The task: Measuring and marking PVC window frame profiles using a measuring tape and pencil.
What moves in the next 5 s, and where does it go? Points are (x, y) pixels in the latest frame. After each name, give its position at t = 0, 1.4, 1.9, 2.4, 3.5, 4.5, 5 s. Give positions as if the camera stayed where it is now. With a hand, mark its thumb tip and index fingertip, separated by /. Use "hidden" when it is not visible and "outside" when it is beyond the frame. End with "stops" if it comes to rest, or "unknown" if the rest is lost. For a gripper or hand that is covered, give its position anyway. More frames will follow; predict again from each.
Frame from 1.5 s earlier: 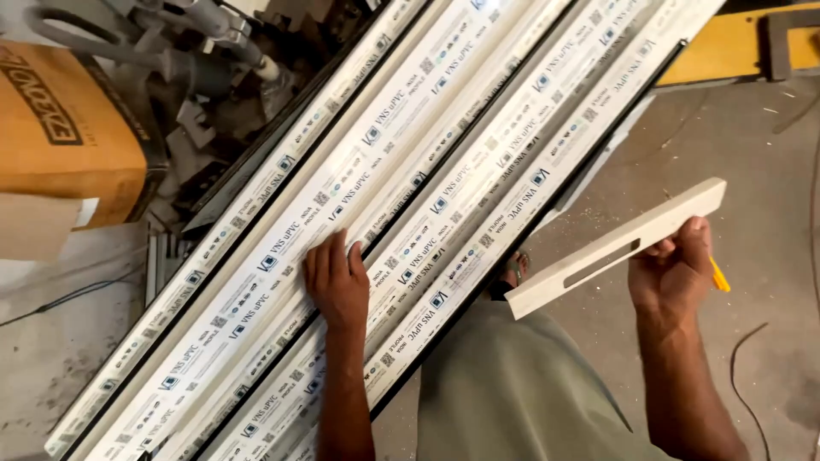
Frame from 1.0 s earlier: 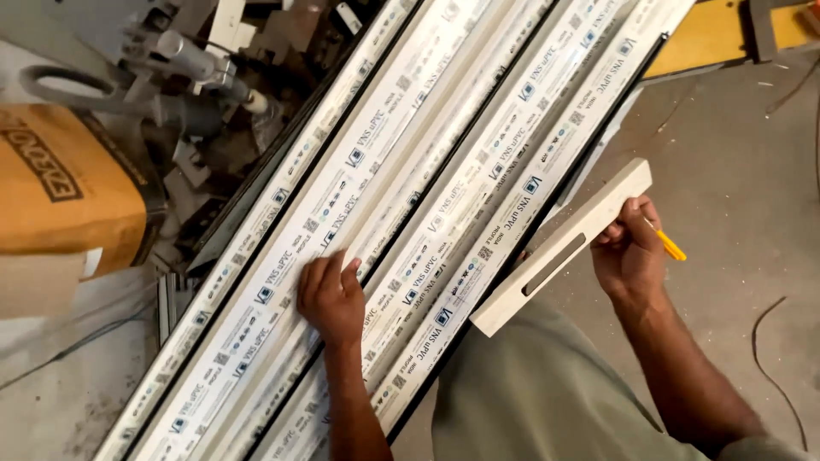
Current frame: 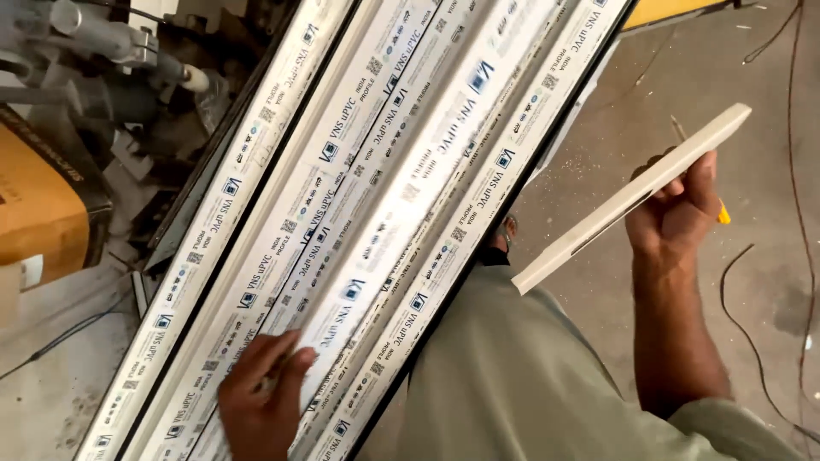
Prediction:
white slotted marking template: (633, 199) (451, 244) (465, 246) (472, 241) (467, 254) (486, 246) (485, 244)
pen with yellow cap: (701, 170) (581, 195) (568, 206) (557, 140) (524, 224) (541, 219) (539, 217)
long white uPVC frame profile: (416, 237) (440, 263) stops
left hand: (309, 353)/(302, 335) (433, 263)/(426, 245) (435, 265)/(432, 252) (433, 276)/(430, 259) (438, 272)/(435, 257) (460, 265)/(454, 252) (462, 265)/(458, 250)
right hand: (711, 156)/(692, 165) (547, 179)/(541, 165) (529, 202)/(543, 176) (540, 175)/(522, 136) (495, 249)/(490, 223) (505, 246)/(509, 220) (501, 239)/(507, 215)

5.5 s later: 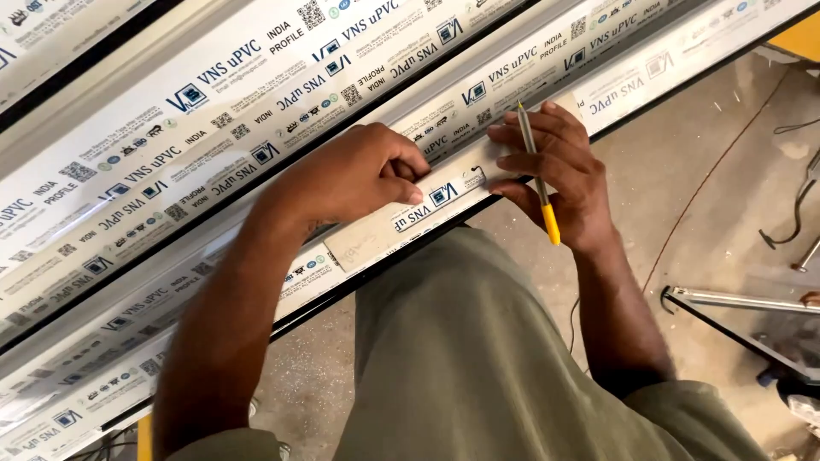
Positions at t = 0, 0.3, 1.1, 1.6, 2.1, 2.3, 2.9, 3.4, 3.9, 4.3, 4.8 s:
white slotted marking template: (457, 181) (459, 181) (454, 197) (456, 189) (451, 190) (450, 193) (456, 192) (454, 188) (457, 194) (461, 192) (462, 190)
pen with yellow cap: (538, 175) (541, 175) (531, 192) (532, 190) (528, 190) (527, 192) (531, 192) (531, 187) (535, 194) (539, 189) (540, 187)

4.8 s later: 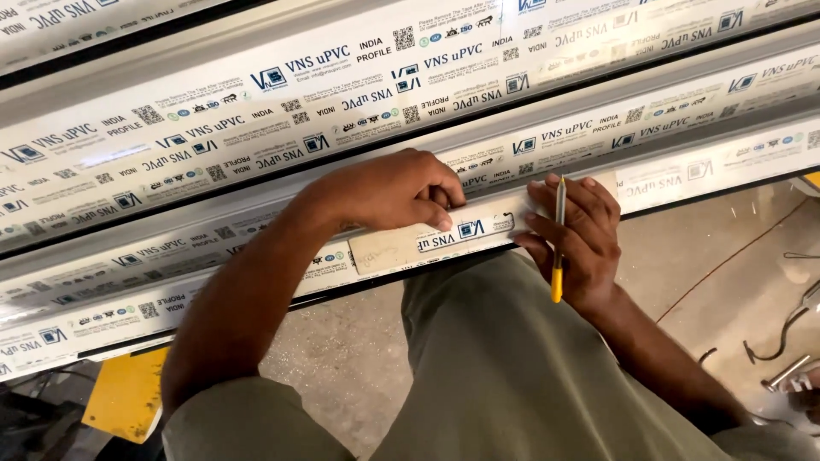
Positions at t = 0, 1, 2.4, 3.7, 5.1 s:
white slotted marking template: (486, 225) (489, 221) (501, 215) (503, 227) (494, 224)
pen with yellow cap: (559, 239) (562, 237) (539, 300) (529, 300) (509, 302)
left hand: (452, 227)/(458, 212) (456, 225)/(462, 208) (466, 208)/(464, 197) (467, 222)/(459, 214) (459, 222)/(454, 209)
right hand: (511, 235)/(530, 217) (516, 232)/(536, 217) (520, 266)/(527, 256) (492, 253)/(504, 255) (492, 248)/(499, 249)

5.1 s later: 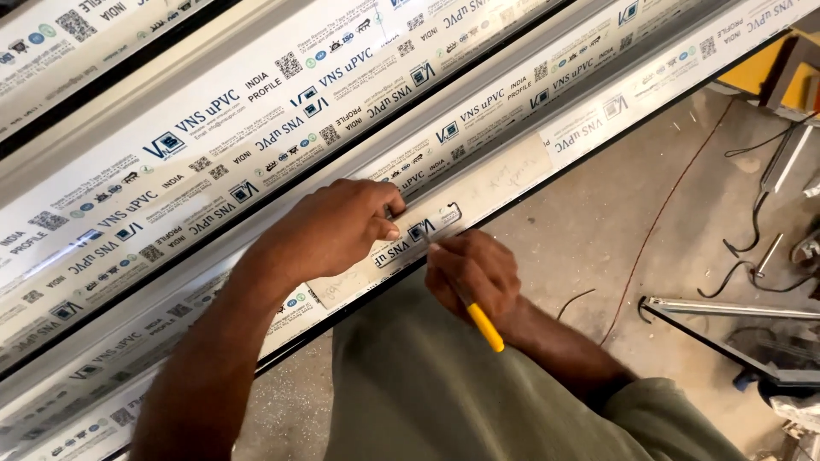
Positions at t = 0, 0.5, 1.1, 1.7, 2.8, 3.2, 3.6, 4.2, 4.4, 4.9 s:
white slotted marking template: (434, 220) (439, 218) (435, 213) (440, 215) (441, 210) (446, 205) (445, 198) stops
pen with yellow cap: (465, 296) (471, 290) (491, 263) (478, 276) (476, 274) (473, 274) (440, 283) (450, 265) (453, 269) (457, 265)
left hand: (398, 229)/(392, 217) (402, 226)/(395, 214) (397, 223)/(394, 210) (409, 228)/(398, 215) (414, 224)/(401, 210) (417, 221)/(405, 206) (412, 212)/(403, 197) (411, 207)/(408, 194) (415, 208)/(407, 195) (418, 210)/(411, 195)
right hand: (436, 247)/(440, 248) (437, 247)/(444, 244) (462, 223)/(470, 219) (443, 241)/(448, 234) (434, 243)/(441, 238) (429, 246)/(435, 240) (403, 258)/(407, 249) (406, 253)/(407, 241) (407, 258)/(408, 247) (413, 250)/(413, 239)

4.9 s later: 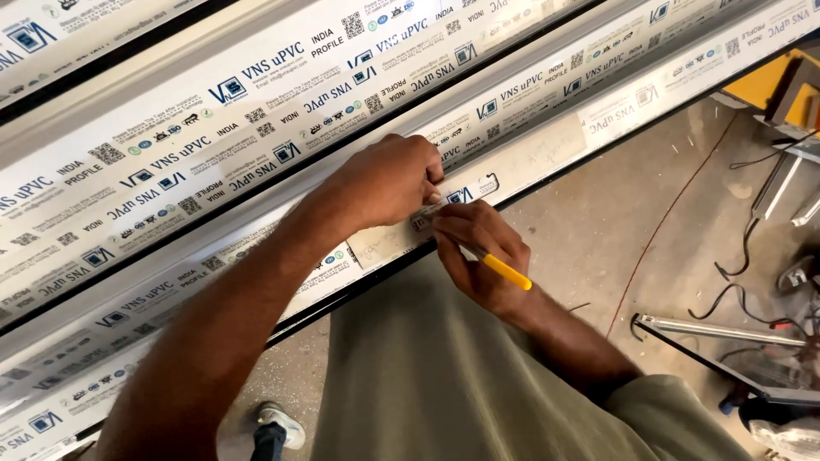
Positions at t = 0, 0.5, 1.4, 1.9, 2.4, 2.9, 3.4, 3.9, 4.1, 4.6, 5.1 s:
pen with yellow cap: (478, 252) (473, 237) (483, 207) (493, 203) (507, 198) (546, 175) (534, 182) (494, 209) (573, 176) (561, 172) (565, 180)
left hand: (438, 200)/(431, 185) (427, 186)/(431, 179) (431, 183)/(440, 179) (438, 185)/(439, 180) (444, 186)/(443, 177) (446, 193)/(440, 180) (447, 192)/(441, 181) (439, 185)/(442, 181) (450, 192)/(444, 181) stops
right hand: (434, 236)/(436, 224) (428, 228)/(434, 220) (449, 230)/(450, 214) (454, 224)/(457, 211) (471, 217)/(473, 207) (518, 188)/(520, 179) (493, 206)/(495, 194) (462, 223)/(463, 212) (523, 188)/(524, 181) (521, 177)/(523, 170) (526, 179)/(527, 172)

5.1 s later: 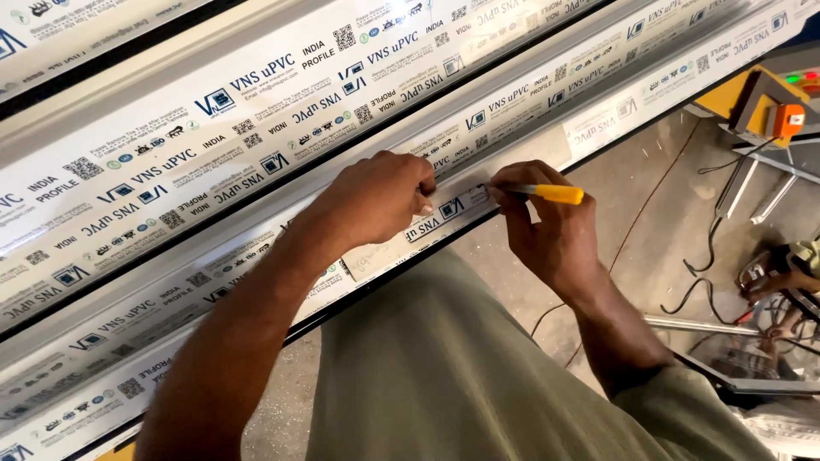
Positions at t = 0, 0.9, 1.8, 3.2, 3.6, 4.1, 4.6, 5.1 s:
pen with yellow cap: (533, 191) (527, 241) (534, 243) (557, 206) (550, 188) (491, 242) (478, 251) (463, 243)
right hand: (498, 192)/(498, 185) (486, 210)/(496, 201) (493, 207)/(501, 200) (511, 199)/(509, 192) (509, 191)/(508, 187) (466, 235)/(458, 225) (450, 239)/(446, 231) (431, 246)/(419, 232)

